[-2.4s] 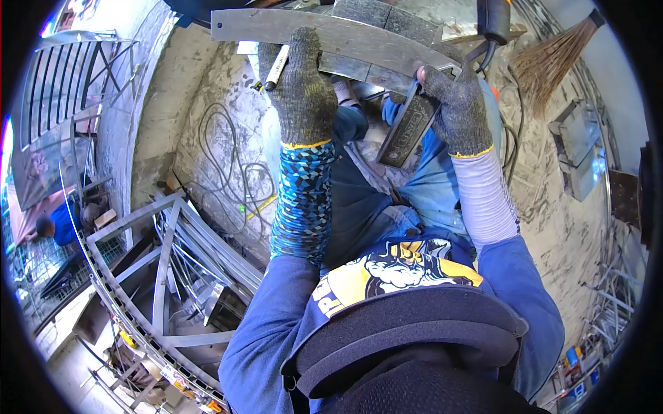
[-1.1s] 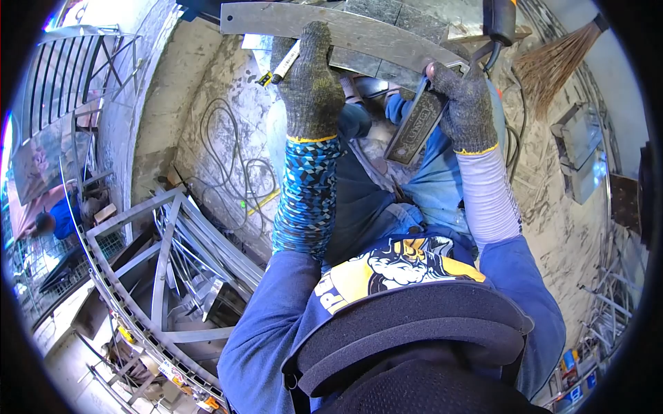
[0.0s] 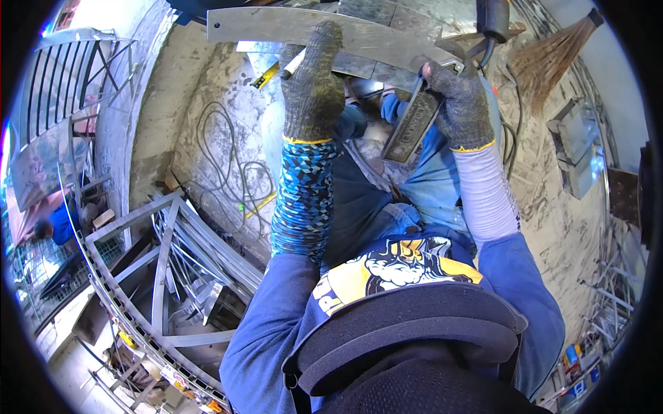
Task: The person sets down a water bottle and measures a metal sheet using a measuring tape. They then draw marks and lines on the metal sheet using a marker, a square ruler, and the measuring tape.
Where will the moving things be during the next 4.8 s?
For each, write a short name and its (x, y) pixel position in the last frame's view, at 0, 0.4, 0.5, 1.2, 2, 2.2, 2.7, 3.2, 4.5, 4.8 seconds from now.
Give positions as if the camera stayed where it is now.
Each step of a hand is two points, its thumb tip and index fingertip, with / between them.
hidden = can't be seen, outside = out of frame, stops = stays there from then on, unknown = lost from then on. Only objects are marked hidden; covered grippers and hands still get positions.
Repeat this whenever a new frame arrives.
steel try square ruler: (370, 41) (367, 38) (366, 39) (369, 42) (371, 43) (370, 42) (374, 45) (375, 42) (405, 71) (405, 70)
white marker pen: (295, 63) (297, 65) (296, 66) (297, 65) (303, 66) (302, 66) (302, 65) (286, 70) (363, 56) (360, 52)
square metal sheet with drawn lines: (381, 48) (382, 44) (381, 45) (383, 48) (383, 46) (383, 49) (386, 49) (385, 42) (400, 53) (403, 53)
left hand: (335, 56)/(335, 29) (334, 53)/(339, 24) (332, 54)/(338, 24) (342, 56)/(327, 27) (348, 59)/(336, 30) (344, 59)/(336, 30) (333, 62)/(338, 24) (292, 55)/(302, 43) (406, 59)/(397, 50) (408, 53)/(399, 43)
right hand: (425, 62)/(423, 46) (426, 66)/(426, 43) (424, 63)/(424, 44) (425, 65)/(416, 53) (426, 69)/(423, 49) (413, 86)/(413, 65) (422, 69)/(419, 46) (421, 74)/(418, 59) (413, 83)/(411, 66) (412, 83)/(413, 60)

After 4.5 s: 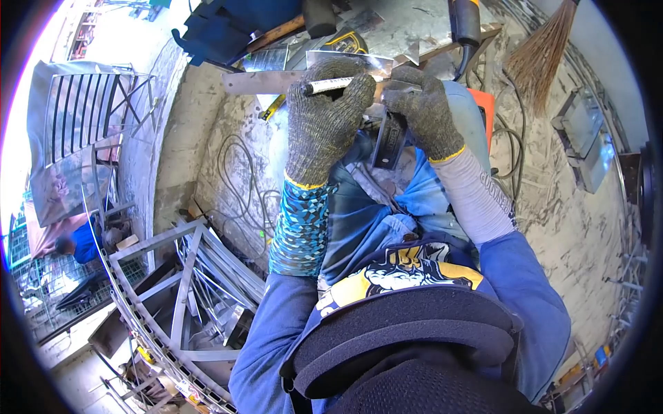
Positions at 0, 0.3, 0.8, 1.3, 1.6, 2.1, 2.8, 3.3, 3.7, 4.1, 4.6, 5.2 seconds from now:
steel try square ruler: (377, 91) (377, 90) (371, 89) (347, 89) (344, 89) (342, 81) (375, 99) (374, 93) (346, 88) (342, 75) (335, 72) (405, 66)
white marker pen: (331, 85) (329, 82) (313, 78) (263, 77) (251, 77) (231, 97) (338, 75) (327, 75) (257, 78) (184, 112) (312, 112) (249, 127)
square metal sheet with drawn lines: (371, 77) (373, 75) (373, 75) (353, 82) (351, 83) (356, 80) (372, 81) (372, 83) (352, 84) (359, 77) (357, 76) (268, 79)
left hand: (365, 81)/(360, 75) (365, 76)/(360, 68) (355, 71)/(350, 65) (297, 68)/(293, 63) (280, 68)/(277, 64) (258, 77)/(247, 65) (371, 78)/(366, 63) (360, 78)/(356, 67) (285, 71)/(283, 60) (196, 88)/(191, 76) (329, 98)/(332, 93) (260, 105)/(265, 97)
right hand: (384, 101)/(383, 86) (382, 101)/(385, 81) (383, 100)/(385, 78) (384, 99)/(383, 77) (387, 97)/(384, 81) (390, 101)/(387, 88) (391, 94)/(385, 83) (387, 97)/(385, 77) (386, 100)/(384, 80) (391, 93)/(382, 81) (392, 92)/(383, 79) (457, 113)/(451, 106)

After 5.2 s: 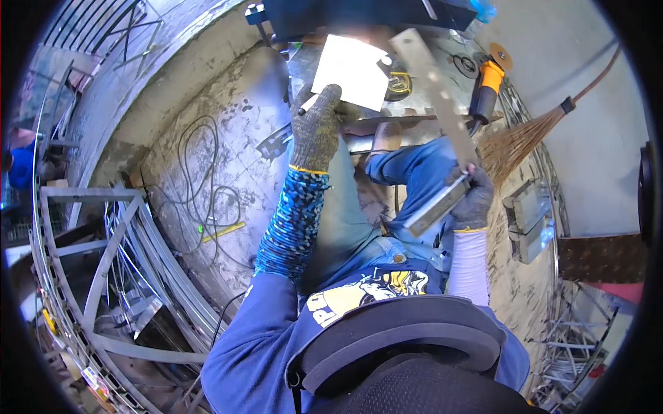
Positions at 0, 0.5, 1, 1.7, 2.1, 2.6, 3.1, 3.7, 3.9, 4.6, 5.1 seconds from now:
steel try square ruler: (448, 119) (482, 136) (434, 161) (431, 166) (432, 164) (432, 154) (409, 156) (399, 162) (399, 161) (470, 112) (444, 97)
white marker pen: (310, 103) (348, 109) (371, 97) (395, 85) (374, 66) (332, 34) (254, 85) hidden hidden hidden hidden
square metal sheet with drawn lines: (352, 72) (392, 93) (411, 91) (444, 89) (445, 85) (440, 87) stops
left hand: (337, 90)/(340, 86) (374, 103)/(376, 94) (386, 96)/(391, 90) (439, 97)/(432, 91) (443, 86)/(439, 80) (360, 29)/(361, 19) (270, 77)/(265, 74) (288, 67)/(288, 71) (289, 66)/(289, 72) (287, 71)/(284, 74) (283, 69)/(276, 70)
right hand: (474, 165)/(468, 159) (491, 186)/(482, 180) (485, 190)/(481, 186) (491, 190)/(485, 189) (488, 192)/(484, 185) (486, 193)/(482, 180) (468, 180)/(464, 175) (451, 176)/(450, 176) (452, 175)/(450, 175) (483, 101)/(479, 100) (456, 88)/(465, 83)

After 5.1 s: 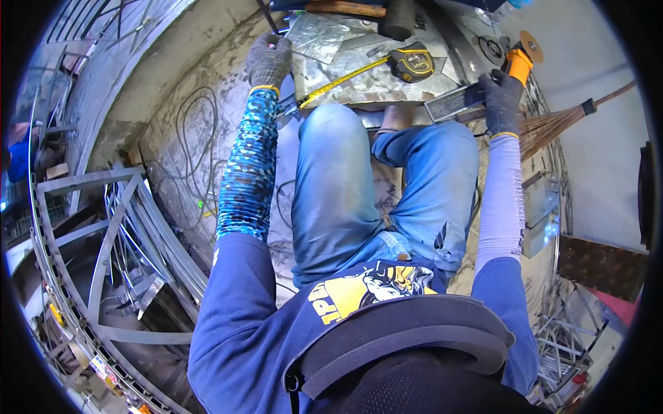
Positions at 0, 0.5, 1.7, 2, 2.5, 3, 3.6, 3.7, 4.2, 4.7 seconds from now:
steel try square ruler: (468, 83) (450, 99) (465, 105) stops
white marker pen: hidden hidden (387, 152) (391, 115) (403, 111) (396, 124) (404, 130) (404, 130) (409, 135) (413, 138)
shiny square metal sheet: (314, 35) (296, 37) (441, 176) (438, 154) (443, 159) (444, 161) (444, 162) (444, 162) (451, 163) (456, 162)
yellow and black measuring tape: (411, 63) (411, 63) (492, 196) (502, 192) (499, 177) (500, 173) (500, 197) (498, 198) (483, 170) (493, 168)
left hand: (286, 41)/(279, 42) (253, 41)/(254, 36) (409, 148)/(410, 145) (414, 124)/(415, 121) (424, 122)/(425, 118) (408, 147)/(421, 132) (423, 141)/(424, 127) (423, 140)/(424, 127) (424, 145)/(427, 132) (429, 151)/(429, 138)
right hand: (483, 76)/(492, 72) (444, 72)/(457, 42) (489, 207)/(492, 182) (500, 204)/(500, 172) (495, 187)/(492, 160) (499, 180)/(495, 158) (489, 163)/(479, 141) (489, 163)/(477, 140) (481, 160)/(473, 141) (489, 164)/(485, 148)

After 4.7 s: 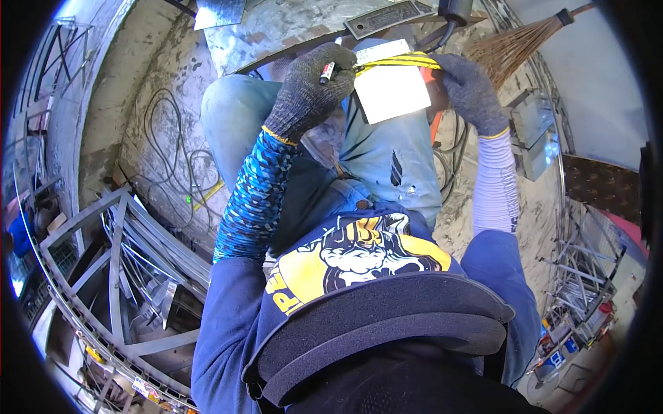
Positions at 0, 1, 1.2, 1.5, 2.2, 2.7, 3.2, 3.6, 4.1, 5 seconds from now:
white marker pen: (328, 69) (321, 73) (320, 76) (314, 76) (325, 73) (330, 70) (327, 60) (327, 66) (329, 64) (333, 63)
shiny square metal sheet: (391, 82) (387, 81) (385, 88) (380, 91) (376, 90) (382, 92) (382, 88) (382, 103) stops
yellow and black measuring tape: (445, 80) (456, 102) (470, 117) (473, 132) (435, 104) (443, 115) (444, 101) (442, 113) (439, 107) (446, 107)
left hand: (352, 78)/(349, 64) (347, 78)/(344, 65) (346, 80)/(343, 68) (339, 83)/(338, 70) (346, 74)/(344, 59) (351, 78)/(348, 61) (350, 64)/(343, 53) (349, 72)/(344, 62) (351, 69)/(346, 57) (355, 70)/(351, 52)
right hand: (444, 78)/(433, 60) (427, 79)/(422, 82) (432, 89)/(422, 94) (433, 96)/(411, 85) (427, 75)/(412, 60) (421, 78)/(416, 67) (418, 57)/(418, 52) (418, 72)/(414, 62) (420, 68)/(414, 54) (421, 67)/(412, 54)

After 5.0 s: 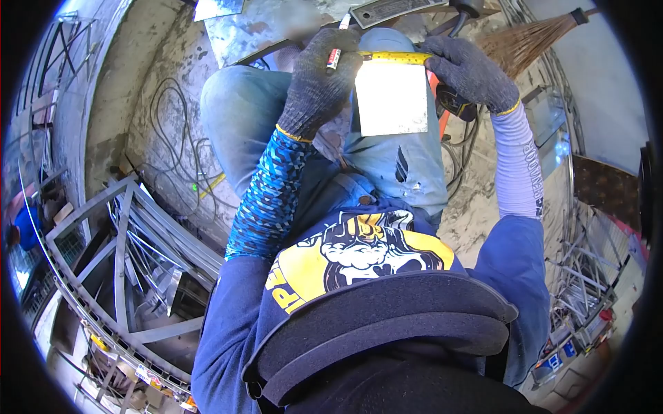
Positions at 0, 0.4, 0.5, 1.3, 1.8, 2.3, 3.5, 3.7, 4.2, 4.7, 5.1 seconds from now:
white marker pen: (336, 54) (335, 53) (336, 53) (337, 51) (331, 50) (341, 51) (316, 51) (361, 64) (379, 101) (382, 112) (386, 115)
shiny square metal sheet: (392, 96) (392, 95) (392, 96) (396, 95) (393, 94) (397, 97) (394, 96) (397, 97) (403, 98) stops
left hand: (359, 61)/(355, 42) (360, 59)/(356, 42) (361, 59)/(357, 42) (361, 61)/(356, 44) (351, 59)/(350, 41) (358, 59)/(360, 43) (339, 51)/(324, 23) (386, 64)/(371, 43) (404, 95)/(393, 70) (404, 103)/(400, 78) (407, 103)/(406, 81)
right hand: (430, 59)/(421, 45) (431, 61)/(424, 41) (432, 61)/(426, 42) (435, 62)/(425, 43) (433, 60)/(422, 42) (433, 58)/(424, 39) (436, 62)/(428, 45) (435, 65)/(426, 47) (429, 62)/(421, 47) (436, 66)/(432, 64) (437, 70)/(434, 67)

